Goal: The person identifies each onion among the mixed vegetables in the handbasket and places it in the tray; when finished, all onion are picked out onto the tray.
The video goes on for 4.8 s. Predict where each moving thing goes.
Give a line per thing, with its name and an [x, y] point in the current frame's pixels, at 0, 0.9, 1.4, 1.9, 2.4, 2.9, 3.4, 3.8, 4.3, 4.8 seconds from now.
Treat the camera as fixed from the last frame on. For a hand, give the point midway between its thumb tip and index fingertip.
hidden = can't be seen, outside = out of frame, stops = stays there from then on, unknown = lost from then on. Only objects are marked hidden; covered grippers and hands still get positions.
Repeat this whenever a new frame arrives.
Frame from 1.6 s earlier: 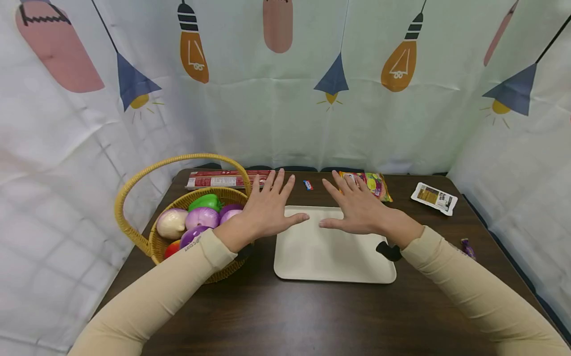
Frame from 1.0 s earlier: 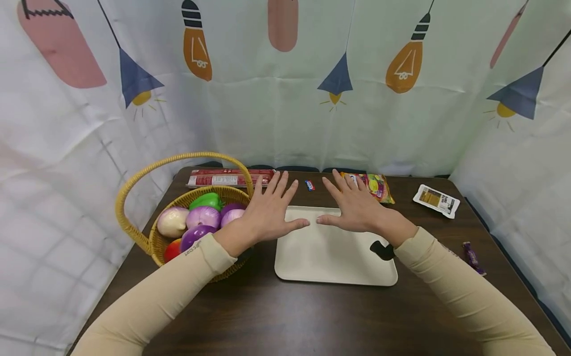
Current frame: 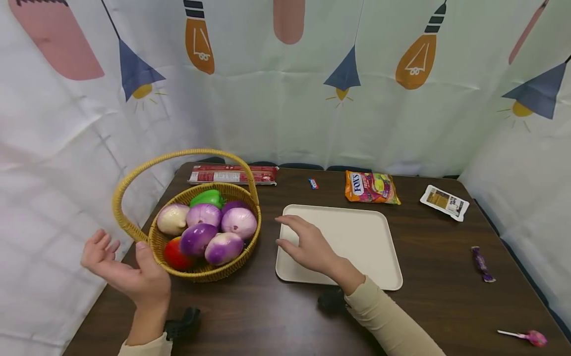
purple and white onion: [224, 248] [223, 250] [299, 207] [315, 210] [301, 219] [296, 216] stops
purple and white onion: [239, 223] [239, 223] [239, 223] [239, 223] [239, 223] [239, 223] [239, 223] [236, 228] [242, 225] [315, 201]
left hand: [118, 237] [144, 233] stops
right hand: [268, 232] [211, 253] [284, 209] [306, 204] [292, 218] [292, 213] [263, 213] [239, 226] [234, 224] [306, 201]

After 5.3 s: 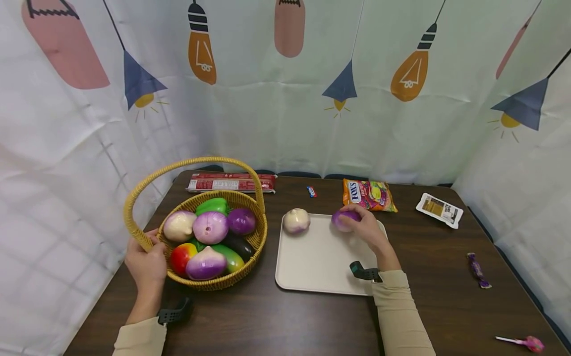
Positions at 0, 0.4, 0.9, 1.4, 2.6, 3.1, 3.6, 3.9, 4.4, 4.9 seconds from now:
purple and white onion: [345, 220] [341, 224] [331, 222] stops
purple and white onion: [206, 264] [206, 264] [206, 264] [206, 264] [269, 231] [351, 210] [374, 223] [373, 227] stops
right hand: [334, 213] [331, 221] [324, 213] [238, 243] [253, 233] [338, 208] [368, 214] [365, 224] [367, 220] [297, 228]

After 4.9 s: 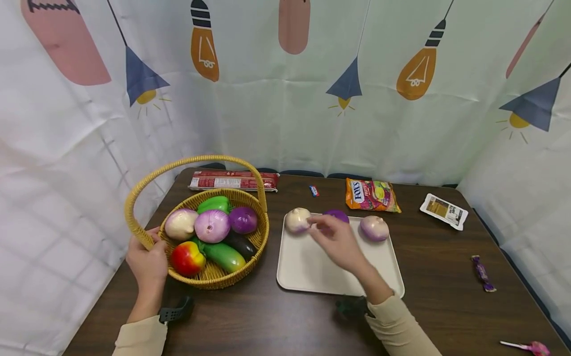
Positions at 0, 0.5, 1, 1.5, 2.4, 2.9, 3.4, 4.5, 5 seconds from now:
purple and white onion: [211, 225] [211, 225] [211, 226] [208, 227] [208, 228] [207, 232] [255, 235] [314, 253] [302, 250]
right hand: [300, 228] [225, 228] [206, 217] [203, 227] [204, 222] [194, 231] [240, 236] [303, 254] [298, 253]

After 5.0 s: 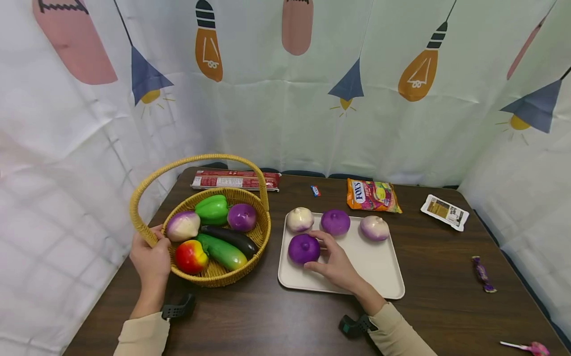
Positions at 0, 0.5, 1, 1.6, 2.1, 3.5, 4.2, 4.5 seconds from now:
purple and white onion: [242, 218] [242, 218] [238, 216] [234, 215] [229, 218] [357, 253] [348, 256] [343, 252]
right hand: [299, 252] [275, 233] [220, 217] [218, 215] [210, 219] [350, 252] [342, 257] [341, 254]

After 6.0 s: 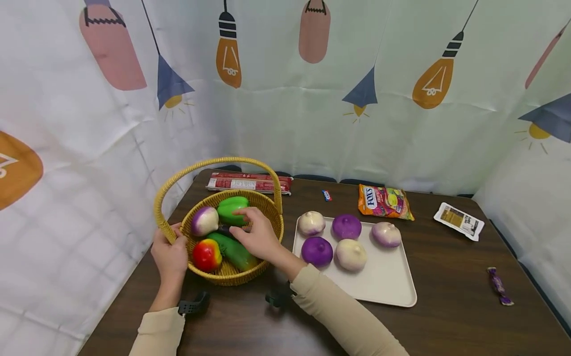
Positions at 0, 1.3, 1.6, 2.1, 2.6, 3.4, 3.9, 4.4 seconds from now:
purple and white onion: [204, 222] [199, 227] [200, 227] [220, 225] [293, 238] [399, 247] [404, 255] hidden
right hand: [221, 224] [183, 227] [183, 227] [203, 226] [278, 236] [393, 241] [398, 254] unknown

